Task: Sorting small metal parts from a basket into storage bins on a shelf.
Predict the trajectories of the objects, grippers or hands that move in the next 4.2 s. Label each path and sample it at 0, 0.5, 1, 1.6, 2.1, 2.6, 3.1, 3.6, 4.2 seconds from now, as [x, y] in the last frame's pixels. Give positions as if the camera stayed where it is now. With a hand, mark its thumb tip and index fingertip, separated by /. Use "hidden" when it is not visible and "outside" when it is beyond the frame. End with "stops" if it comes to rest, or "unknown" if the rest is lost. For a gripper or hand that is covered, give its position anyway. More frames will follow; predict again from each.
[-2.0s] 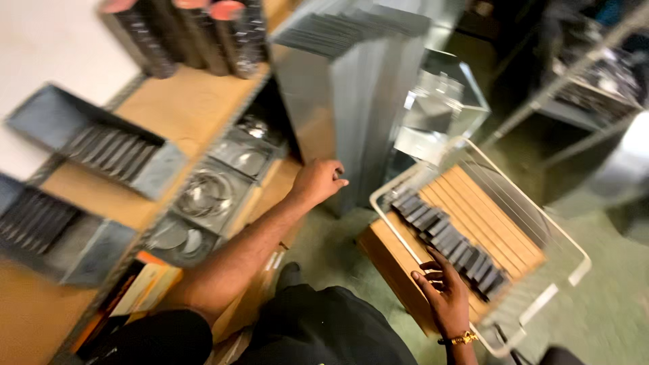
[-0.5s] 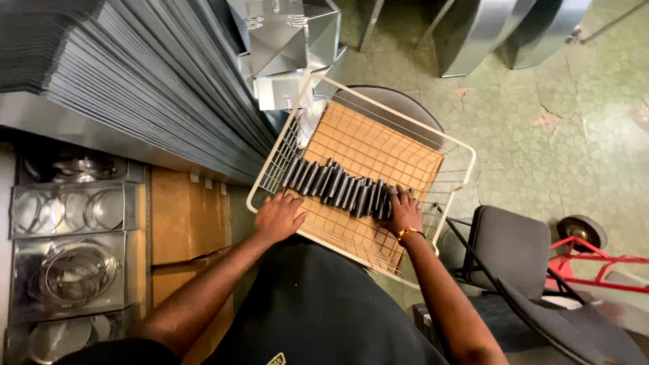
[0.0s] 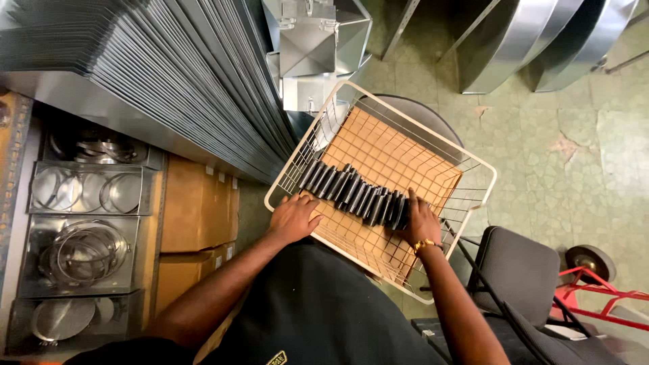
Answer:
short black metal pipe: [404, 214] [354, 275] [230, 317] outside hidden hidden hidden hidden hidden
left hand: [322, 217]/[318, 203] [344, 257]/[351, 242] [233, 324]/[232, 308] outside outside outside outside [290, 287]/[261, 295] [319, 213]/[307, 209]
right hand: [394, 237]/[412, 190] [337, 297]/[390, 252] [274, 359]/[241, 312] [225, 275]/[213, 219] [156, 315]/[133, 268] [170, 328]/[159, 279] outside/[199, 326] [354, 343]/[373, 310] [385, 244]/[391, 258]

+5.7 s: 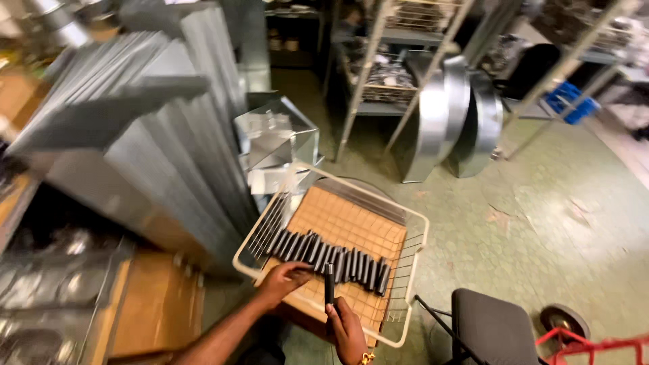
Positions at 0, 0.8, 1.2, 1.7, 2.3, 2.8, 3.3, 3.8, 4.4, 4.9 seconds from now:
short black metal pipe: [329, 285] outside outside hidden hidden hidden hidden hidden hidden hidden
left hand: [311, 278]/[311, 268] outside outside outside outside outside [283, 309]/[272, 307] [285, 269]/[276, 263] [280, 265]/[270, 269] [279, 266]/[270, 270]
right hand: [327, 305]/[332, 320] [257, 342]/[256, 324] unknown

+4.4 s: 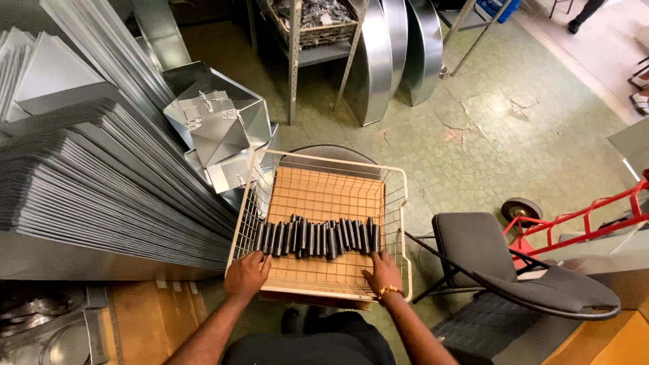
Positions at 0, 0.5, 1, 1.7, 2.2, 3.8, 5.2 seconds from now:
short black metal pipe: [375, 238] [375, 238] [371, 239] [352, 259] [348, 300] outside hidden
left hand: [270, 257]/[261, 264] [269, 258]/[261, 264] [269, 259]/[262, 266] [273, 256]/[262, 263] [338, 301]/[338, 286] outside [222, 336]/[221, 325]
right hand: [362, 271]/[370, 256] [374, 259]/[370, 222] [379, 246]/[370, 216] [339, 286]/[383, 226] [339, 333]/[360, 257] [244, 327]/[246, 277] [291, 323]/[297, 277]

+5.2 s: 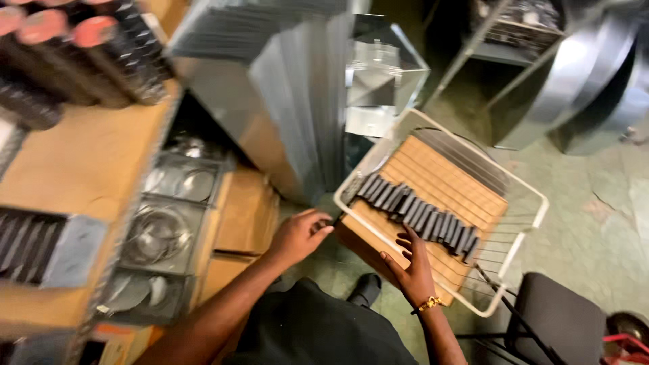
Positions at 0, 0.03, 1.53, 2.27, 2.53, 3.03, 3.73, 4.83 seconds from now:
short black metal pipe: hidden hidden [460, 240] [285, 242] [125, 275] outside hidden hidden
left hand: [331, 228]/[331, 221] [341, 228]/[342, 219] [403, 229]/[395, 208] [276, 227]/[302, 227] [131, 265]/[143, 254] outside outside [390, 228]/[381, 218]
right hand: [383, 255]/[404, 224] [390, 254]/[410, 225] [453, 259]/[469, 211] [308, 280]/[290, 214] [266, 265]/[249, 196] [236, 250]/[228, 180] [279, 257]/[287, 190] [430, 275]/[459, 246]

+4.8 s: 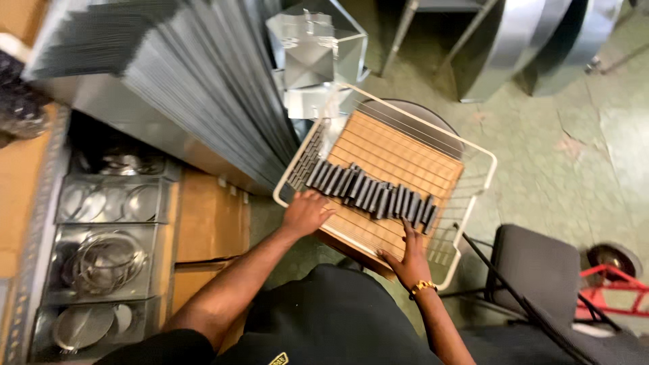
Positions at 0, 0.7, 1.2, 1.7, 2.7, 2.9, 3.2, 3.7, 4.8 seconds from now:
short black metal pipe: hidden [383, 206] [364, 215] [229, 237] outside hidden hidden hidden hidden
left hand: [335, 211]/[328, 201] [333, 213]/[326, 205] [343, 218]/[335, 197] [230, 249]/[228, 233] outside outside outside [268, 237]/[270, 227] [330, 220]/[320, 220]
right hand: [377, 253]/[403, 218] [377, 227]/[386, 188] [360, 242]/[373, 190] [243, 264]/[229, 215] [175, 245]/[165, 197] [183, 245]/[168, 199] [207, 252]/[199, 205] [293, 256]/[298, 223] [372, 228]/[371, 239]

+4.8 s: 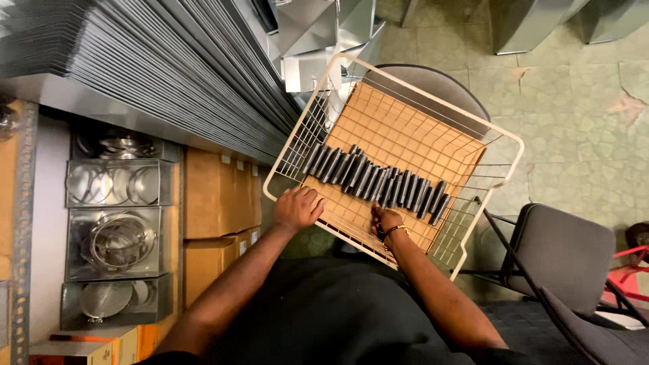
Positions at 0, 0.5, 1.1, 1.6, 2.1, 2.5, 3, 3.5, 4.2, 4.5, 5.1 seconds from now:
short black metal pipe: [385, 193] [382, 198] [195, 230] outside outside outside hidden hidden hidden hidden hidden
left hand: [324, 202]/[313, 201] [324, 199]/[315, 195] [178, 261]/[180, 245] outside outside outside [57, 290]/[36, 307] [316, 211]/[310, 199] [325, 206]/[316, 201] [326, 207]/[317, 201] [335, 213]/[332, 202]
right hand: [375, 205]/[374, 218] [377, 212]/[373, 226] [212, 259]/[217, 251] [145, 273]/[135, 258] [128, 273]/[120, 257] [164, 260]/[156, 249] [219, 261]/[222, 244] [355, 246]/[362, 229] [427, 216]/[433, 177] [434, 198]/[431, 174] [373, 239]/[389, 180]

